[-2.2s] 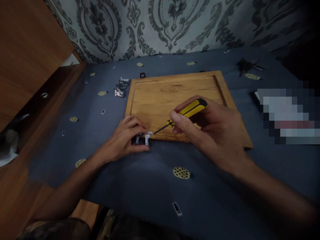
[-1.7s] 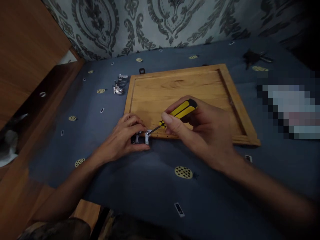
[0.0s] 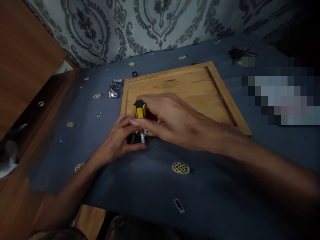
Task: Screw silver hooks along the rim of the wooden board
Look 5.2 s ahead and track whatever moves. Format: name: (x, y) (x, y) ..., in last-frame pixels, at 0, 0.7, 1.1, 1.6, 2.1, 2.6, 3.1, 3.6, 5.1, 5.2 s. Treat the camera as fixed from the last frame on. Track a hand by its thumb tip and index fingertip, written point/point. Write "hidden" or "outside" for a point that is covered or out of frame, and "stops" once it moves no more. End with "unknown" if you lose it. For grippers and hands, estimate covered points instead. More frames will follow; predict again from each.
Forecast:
yellow and black screwdriver: (141, 115) (143, 109) (151, 104) (145, 112) (144, 115) (145, 115) (146, 116) (151, 107) (148, 109) (148, 109)
right hand: (129, 119)/(151, 122) (126, 113)/(148, 114) (129, 109)/(149, 111) (133, 114)/(145, 121) (133, 117)/(141, 122) (132, 120)/(139, 122) (134, 118)/(145, 123) (140, 110)/(147, 115) (135, 111)/(147, 115) (133, 113)/(148, 116)

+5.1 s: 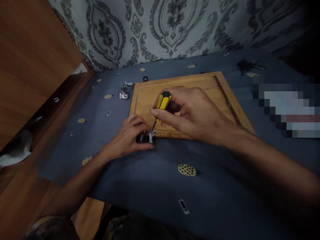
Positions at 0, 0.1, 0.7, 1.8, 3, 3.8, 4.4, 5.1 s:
yellow and black screwdriver: (161, 109) (160, 109) (159, 109) (151, 115) (160, 90) (153, 112) (151, 114) (147, 115)
left hand: (155, 148)/(151, 134) (155, 148)/(151, 134) (144, 149)/(144, 131) (145, 146)/(145, 132) stops
right hand: (148, 110)/(159, 114) (146, 112)/(160, 115) (145, 112)/(156, 114) (135, 118)/(147, 120) (133, 92)/(156, 100) (134, 116)/(151, 119) (134, 117)/(147, 120) (134, 117)/(145, 122)

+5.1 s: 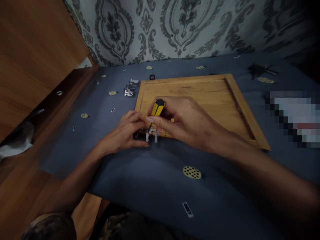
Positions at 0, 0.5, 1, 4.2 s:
yellow and black screwdriver: (156, 113) (155, 114) (157, 114) (197, 117)
left hand: (151, 145)/(150, 132) (151, 145)/(149, 132) (150, 145)/(149, 132) (125, 100)/(123, 95)
right hand: (142, 115)/(153, 120) (144, 116)/(154, 121) (146, 116)/(153, 121) (197, 113)/(195, 126)

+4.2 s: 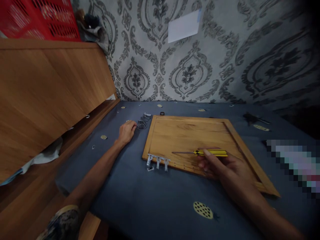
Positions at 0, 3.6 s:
left hand: (139, 128)/(137, 123) (142, 123)/(142, 118)

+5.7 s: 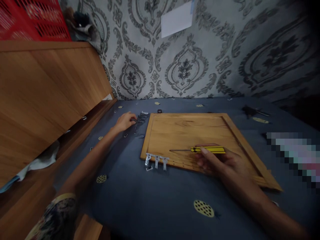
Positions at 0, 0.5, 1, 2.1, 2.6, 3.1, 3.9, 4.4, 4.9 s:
yellow and black screwdriver: (199, 149) (199, 150) hidden (197, 150) (199, 152) (202, 155) (209, 153) (197, 153) (197, 151)
silver hook: hidden (139, 135) (137, 133) (180, 157) (186, 169) (187, 162) (172, 165) stops
left hand: (137, 123)/(136, 118) (137, 133)/(135, 133) (137, 131)/(132, 133) (185, 153)/(175, 150) (188, 162)/(185, 160) (193, 174)/(188, 155) (172, 174)/(172, 161) (173, 175)/(173, 162) (176, 175)/(171, 164)

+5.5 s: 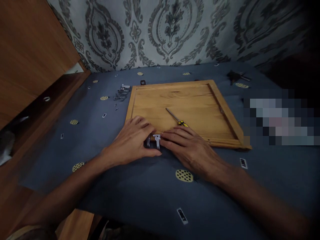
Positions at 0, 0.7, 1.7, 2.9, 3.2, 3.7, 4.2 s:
silver hook: (158, 141) (158, 141) (157, 141) (157, 141) (157, 141) (157, 142) (157, 149)
left hand: (160, 154)/(151, 139) (159, 151)/(149, 140) (160, 152)/(154, 139) (164, 151)/(155, 140) (163, 151)/(154, 141) (160, 152)/(153, 139) (158, 158)/(152, 146)
right hand: (166, 144)/(157, 144) (165, 144)/(157, 144) (169, 143)/(159, 143) (168, 144)/(158, 144) (167, 145)/(158, 144) (166, 147)/(155, 144) (168, 156)/(155, 154)

